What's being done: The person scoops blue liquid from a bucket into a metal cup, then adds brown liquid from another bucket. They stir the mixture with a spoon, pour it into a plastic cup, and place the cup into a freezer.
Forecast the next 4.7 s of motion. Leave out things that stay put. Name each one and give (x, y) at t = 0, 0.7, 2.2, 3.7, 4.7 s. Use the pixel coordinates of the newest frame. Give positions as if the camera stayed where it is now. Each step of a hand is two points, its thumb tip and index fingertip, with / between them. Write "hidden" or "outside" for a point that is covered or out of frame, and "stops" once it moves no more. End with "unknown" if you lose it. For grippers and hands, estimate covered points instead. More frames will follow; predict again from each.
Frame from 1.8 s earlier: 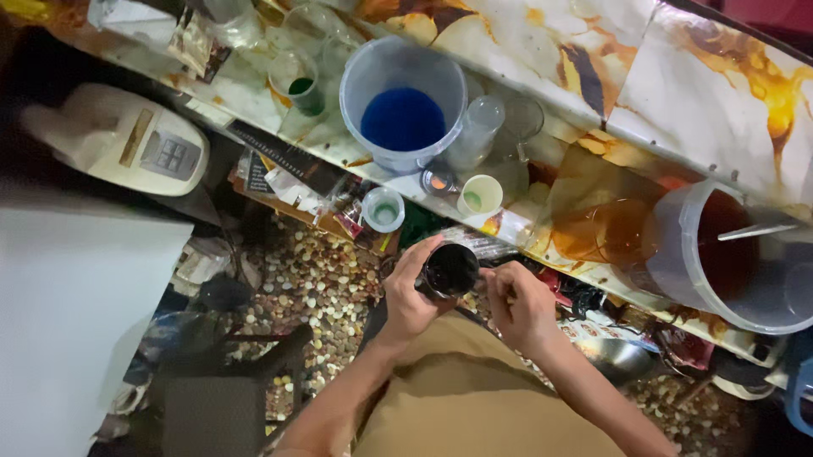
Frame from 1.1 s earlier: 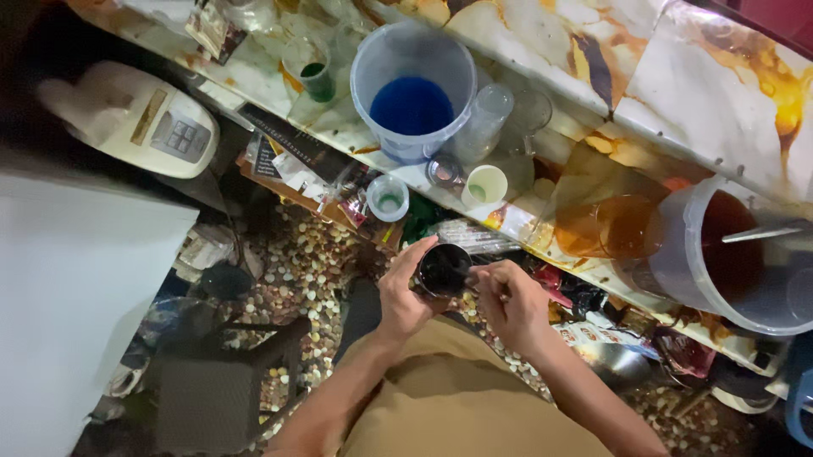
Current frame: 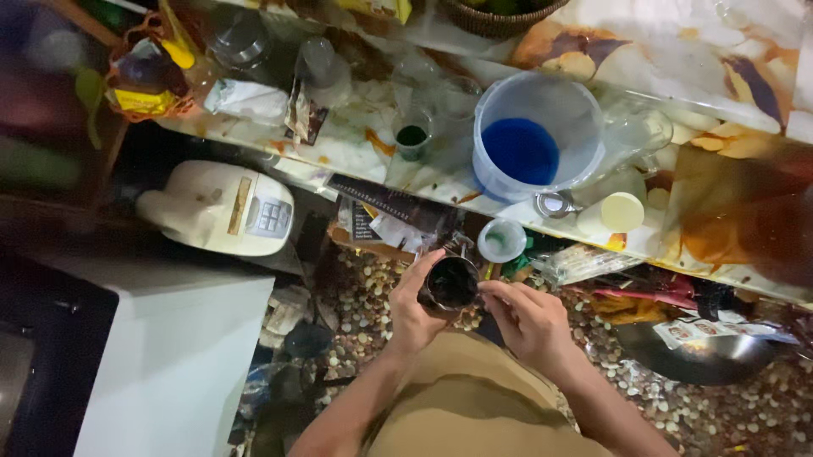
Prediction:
small metal cup: (450, 284) (474, 255) (453, 277) (459, 264) (448, 273)
metal spoon: (474, 291) (498, 260) (476, 274) (489, 259) (477, 274)
left hand: (463, 299)/(439, 251) (491, 271)/(460, 223) (463, 299)/(441, 246) (470, 281)/(447, 233) (459, 296)/(435, 243)
right hand: (488, 298)/(481, 282) (513, 264)/(507, 252) (491, 276)/(489, 266) (506, 259)/(506, 251) (497, 272)/(496, 263)

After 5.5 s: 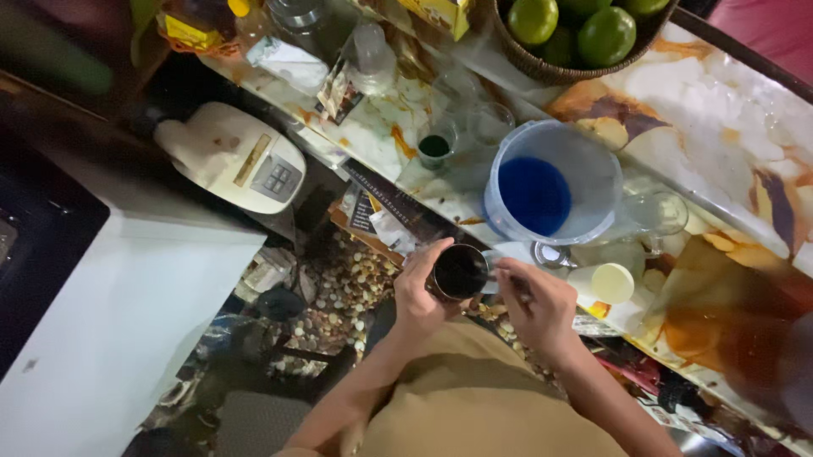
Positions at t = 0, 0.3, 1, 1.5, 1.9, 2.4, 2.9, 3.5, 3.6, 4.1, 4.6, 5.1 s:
small metal cup: (459, 272) (459, 264) (401, 227) (396, 195) (415, 179) (421, 171) (420, 158) (419, 156) (419, 155) (417, 152) (416, 138) (415, 124)
metal spoon: (488, 269) (488, 264) (423, 232) (412, 212) (438, 192) (464, 188) (464, 183) (463, 173) stops
left hand: (474, 287)/(448, 239) (473, 282)/(448, 234) (406, 243)/(402, 191) (399, 217)/(389, 172) (412, 209)/(406, 159) (417, 195)/(412, 149) (412, 173)/(418, 137) (413, 177)/(425, 138) (413, 173)/(425, 137) (411, 172)/(427, 135) (411, 152)/(426, 120) (410, 151)/(423, 109)
right hand: (501, 273)/(501, 264) (504, 267)/(505, 258) (440, 237)/(443, 228) (425, 261)/(423, 259) (455, 241)/(453, 236) (494, 214)/(499, 211) (482, 202)/(486, 195) (472, 198)/(474, 187) stops

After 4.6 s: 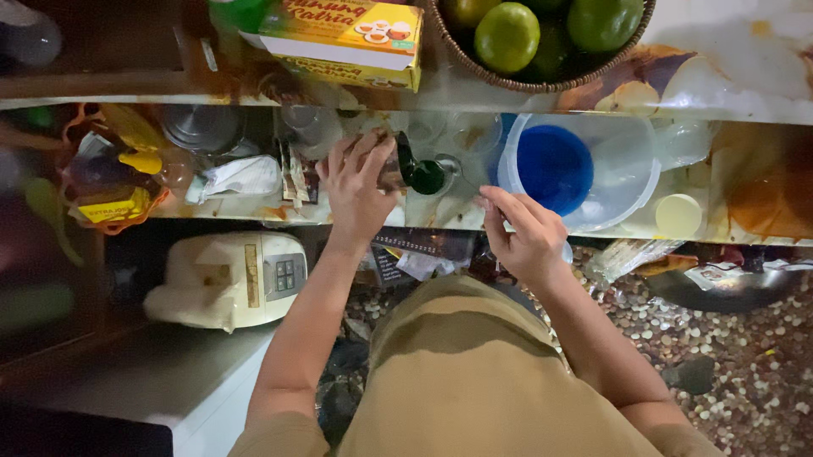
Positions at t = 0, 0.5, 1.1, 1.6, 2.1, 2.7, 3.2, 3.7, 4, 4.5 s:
small metal cup: (390, 161) (385, 153) (394, 164) (400, 170) (402, 171) (398, 167) (386, 149) (409, 163) (402, 147) (405, 160)
metal spoon: (466, 179) (466, 181) (469, 180) (467, 182) (464, 184) (463, 183) (467, 184) (469, 195) (477, 191) (498, 188)
left hand: (392, 175)/(392, 140) (394, 180)/(388, 137) (393, 186)/(397, 150) (396, 183)/(407, 153) (397, 188)/(410, 157) (395, 183)/(410, 153) (386, 172)/(411, 141) (407, 170)/(432, 147) (401, 164)/(425, 145) (417, 184)/(391, 140)
right hand: (492, 201)/(487, 188) (492, 201)/(488, 190) (494, 205)/(490, 188) (489, 205)/(484, 190) (485, 209)/(480, 193) (482, 207)/(480, 195) (486, 208)/(484, 195) (490, 216)/(487, 205) (506, 220)/(504, 211) (550, 240)/(547, 231)

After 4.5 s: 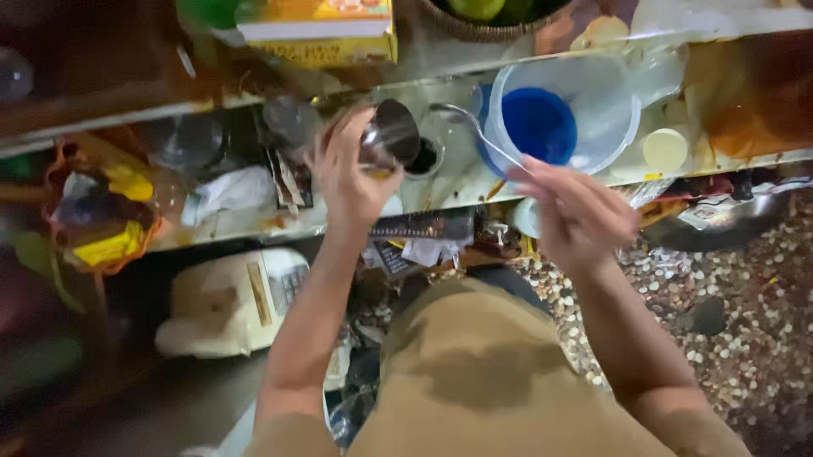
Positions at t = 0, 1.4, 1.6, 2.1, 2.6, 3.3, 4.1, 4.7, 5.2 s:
small metal cup: (387, 137) (661, 310) (707, 325) (725, 306) (733, 244) (783, 223) outside outside outside
metal spoon: (483, 137) (688, 301) (745, 317) (761, 296) (756, 223) (788, 199) outside outside outside
long metal ladle: hidden hidden hidden outside outside outside (803, 101) outside outside
left hand: (403, 160)/(371, 117) (664, 335)/(674, 282) (700, 345)/(724, 298) (720, 332)/(737, 281) (720, 272)/(746, 219) (778, 250)/(793, 188) outside outside outside
right hand: (542, 177)/(537, 168) (677, 350)/(694, 300) (708, 358)/(723, 320) (736, 358)/(750, 319) (772, 282)/(781, 247) outside outside/(801, 57) (812, 123)/outside outside

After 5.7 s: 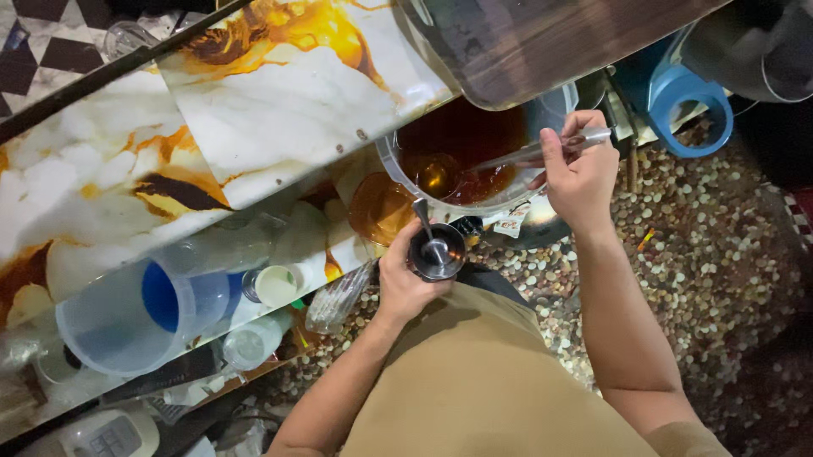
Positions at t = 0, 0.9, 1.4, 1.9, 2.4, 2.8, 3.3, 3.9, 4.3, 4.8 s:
small metal cup: (436, 253) (440, 235) (442, 233) (430, 243) (391, 266) (359, 281) (289, 324) (223, 360) (233, 346) (232, 348)
metal spoon: (428, 228) (422, 214) (423, 212) (396, 204) (346, 224) (312, 250) (248, 292) (191, 348) (202, 339) (199, 339)
long metal ladle: (511, 157) (519, 114) (555, 102) (551, 130) (481, 177) (414, 219) (364, 275) (234, 275) (174, 283) (183, 273)
left hand: (451, 275)/(427, 217) (464, 243)/(411, 206) (469, 240)/(411, 207) (457, 247)/(391, 220) (422, 260)/(345, 249) (390, 274)/(311, 273) (326, 319)/(247, 315) (259, 354)/(182, 355) (263, 339)/(200, 344) (259, 338)/(198, 348)
right hand: (546, 132)/(562, 132) (571, 64)/(591, 59) (626, 36)/(650, 40) (617, 64)/(652, 60) (531, 124)/(565, 113) (466, 190)/(519, 175) (442, 251)/(462, 239) (294, 271)/(309, 260) (231, 276)/(227, 279) (219, 259)/(215, 254)

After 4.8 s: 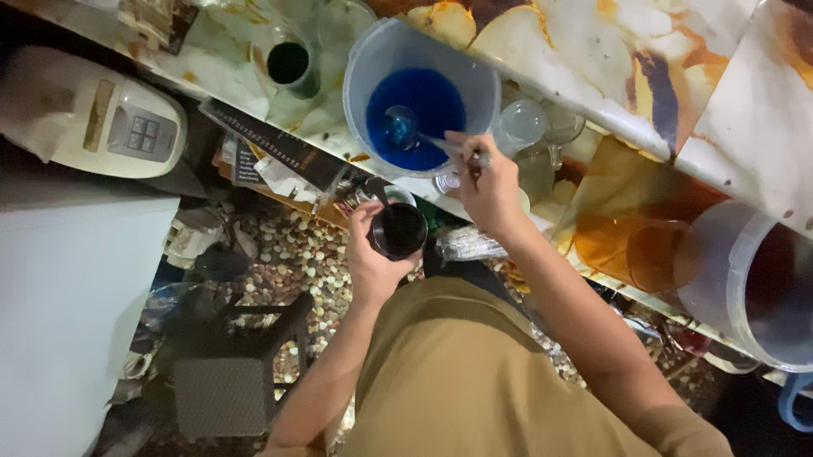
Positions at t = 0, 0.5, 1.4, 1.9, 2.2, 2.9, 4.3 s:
small metal cup: (398, 231) (393, 224) (386, 211) (385, 212) (384, 211) (384, 216) (404, 236)
metal spoon: (381, 197) (379, 191) (368, 168) (369, 161) (368, 160) (367, 169) (403, 200)
long metal ladle: (438, 142) (459, 141) (534, 202) (520, 231) (517, 237) (483, 236) (461, 126)
left hand: (420, 246)/(378, 204) (417, 243)/(374, 203) (410, 228)/(364, 191) (410, 226)/(362, 188) (409, 225)/(363, 188) (407, 234)/(361, 195) (422, 257)/(384, 214)
right hand: (460, 157)/(469, 154) (498, 152)/(522, 154) (596, 215)/(642, 222) (570, 246)/(613, 245) (569, 254)/(611, 256) (591, 294)/(601, 307) (485, 164)/(507, 133)

